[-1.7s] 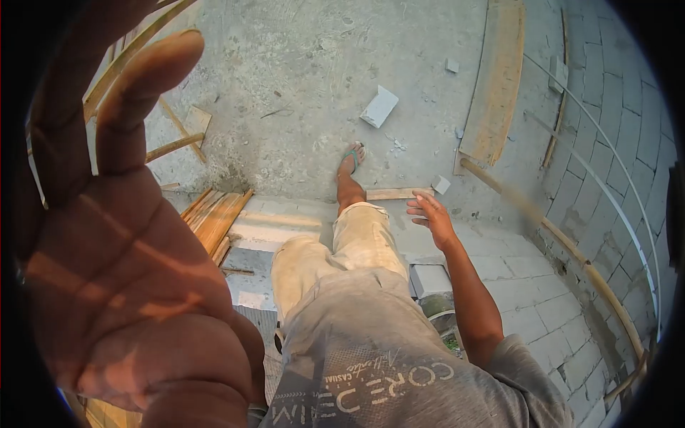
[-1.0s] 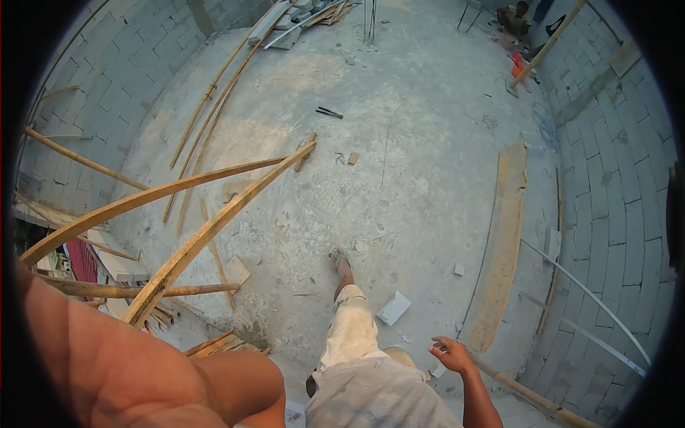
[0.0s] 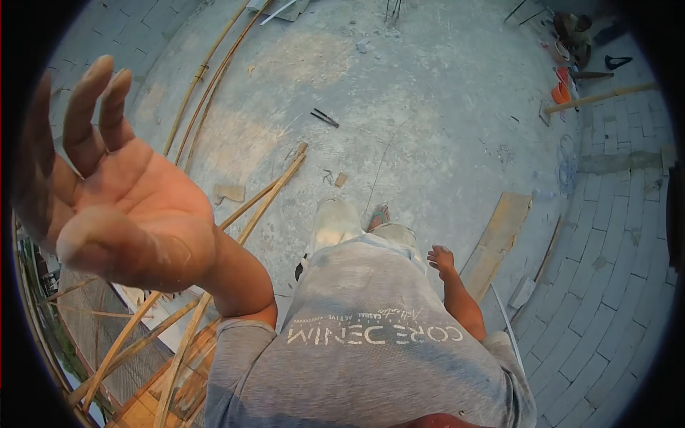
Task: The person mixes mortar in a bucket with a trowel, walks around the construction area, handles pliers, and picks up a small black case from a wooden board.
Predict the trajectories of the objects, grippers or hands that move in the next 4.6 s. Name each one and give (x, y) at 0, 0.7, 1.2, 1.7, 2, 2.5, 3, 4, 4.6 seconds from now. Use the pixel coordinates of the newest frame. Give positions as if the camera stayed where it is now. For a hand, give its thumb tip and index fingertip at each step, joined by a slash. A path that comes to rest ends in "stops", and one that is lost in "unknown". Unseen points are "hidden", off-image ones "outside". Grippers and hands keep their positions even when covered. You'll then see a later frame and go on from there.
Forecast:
black long-handled pliers: (325, 118) (325, 118) (325, 118) (349, 101) (394, 73) (442, 45) outside (556, 33) (557, 56)
right hand: (433, 244)/(431, 245) (356, 106)/(362, 106) (332, 125)/(339, 121) (348, 100)/(353, 107) (403, 80)/(405, 87) (464, 35)/(461, 44) (492, 4)/(486, 9) (555, 31)/(556, 35) (557, 50)/(554, 52)

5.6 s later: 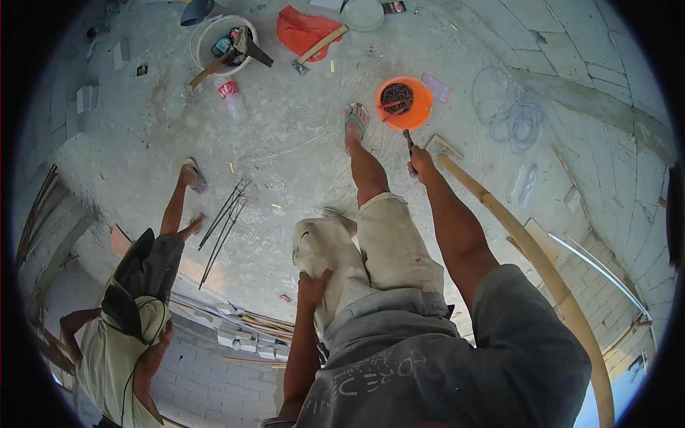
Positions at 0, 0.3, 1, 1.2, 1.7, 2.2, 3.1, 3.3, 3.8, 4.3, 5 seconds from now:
black long-handled pliers: (410, 149) (404, 107) hidden hidden hidden hidden hidden hidden hidden hidden hidden
hatchet with pale wooden handle: (319, 47) (319, 47) (317, 51) (321, 65) (383, 103) (395, 105) stops
claw hammer with black and red handle: hidden hidden hidden hidden hidden outside outside outside outside outside (390, 68)
left hand: (332, 268)/(310, 270) (332, 227)/(303, 227) (297, 207)/(272, 215) (300, 211)/(276, 213) (317, 207)/(288, 203) (306, 202)/(283, 199) (298, 172)/(321, 189) (295, 166)/(319, 188) (285, 158)/(302, 168) (287, 163)/(310, 168) (268, 187)/(287, 207)
right hand: (412, 143)/(410, 154) (400, 111)/(399, 118) (331, 41)/(327, 35) (340, 58)/(340, 53) (381, 120)/(384, 125) (389, 134)/(397, 141) outside outside outside outside (384, 72)/(386, 74)

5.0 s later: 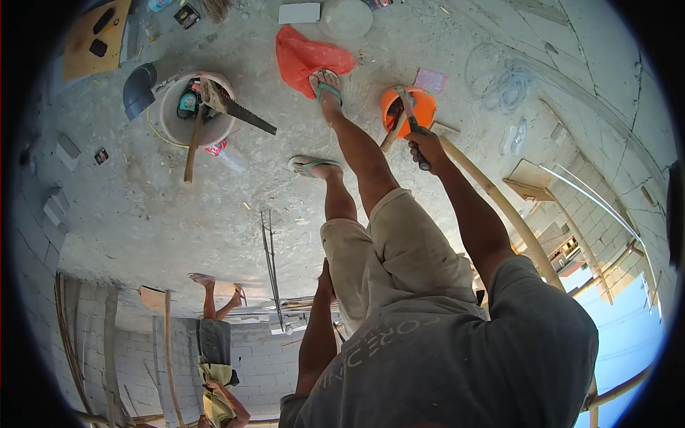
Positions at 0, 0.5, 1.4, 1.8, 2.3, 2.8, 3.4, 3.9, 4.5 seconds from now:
left hand: (324, 253)/(342, 257) (306, 271)/(315, 264) (384, 261)/(380, 252) (314, 331)/(312, 317) outside unknown
right hand: (408, 131)/(408, 130) (401, 156)/(409, 145) (336, 244)/(332, 224) (379, 271)/(366, 234) (395, 271)/(373, 206) (431, 280)/(421, 240) (349, 280)/(351, 250) (212, 336)/(201, 294) (137, 300)/(152, 276)

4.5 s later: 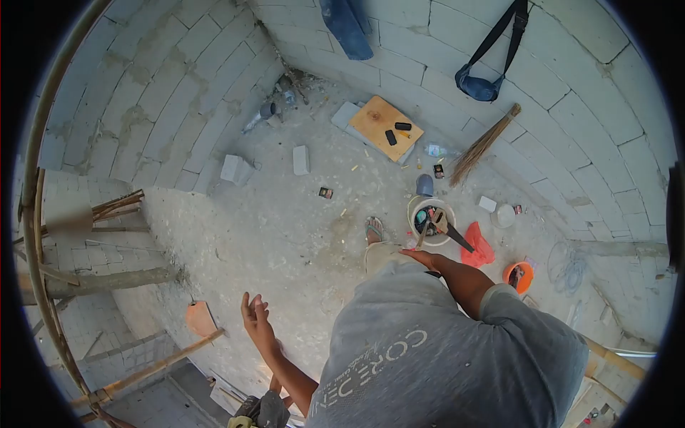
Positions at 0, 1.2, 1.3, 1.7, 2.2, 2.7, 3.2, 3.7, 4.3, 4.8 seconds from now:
left hand: (262, 303)/(250, 296) (280, 218)/(284, 213) (289, 225)/(293, 221) (295, 224)/(300, 218) (271, 250)/(274, 249) (285, 315)/(283, 312) (253, 247)/(257, 246) (303, 210)/(306, 207) (289, 249)/(291, 245) (297, 244)/(299, 242)
right hand: (401, 249)/(399, 257) (359, 296)/(368, 288) (362, 298)/(376, 293) (496, 329)/(533, 303) (73, 184)/(120, 150) (133, 245)/(127, 195) (366, 276)/(374, 275) (377, 302)/(377, 303) (400, 288)/(399, 289) (398, 289)/(398, 290)

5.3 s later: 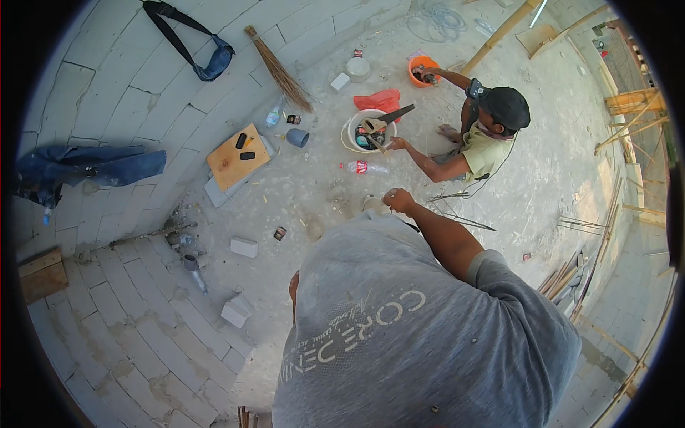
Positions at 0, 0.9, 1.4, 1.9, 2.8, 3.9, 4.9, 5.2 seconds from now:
left hand: (303, 270)/(300, 267) (310, 268)/(308, 264) (316, 260)/(313, 256) (315, 256)/(313, 253) (323, 262)/(319, 259) (321, 258)/(317, 254) (319, 254)/(315, 249) unknown
right hand: (382, 196)/(384, 198) (391, 195)/(392, 197) (409, 195)/(411, 197) stops

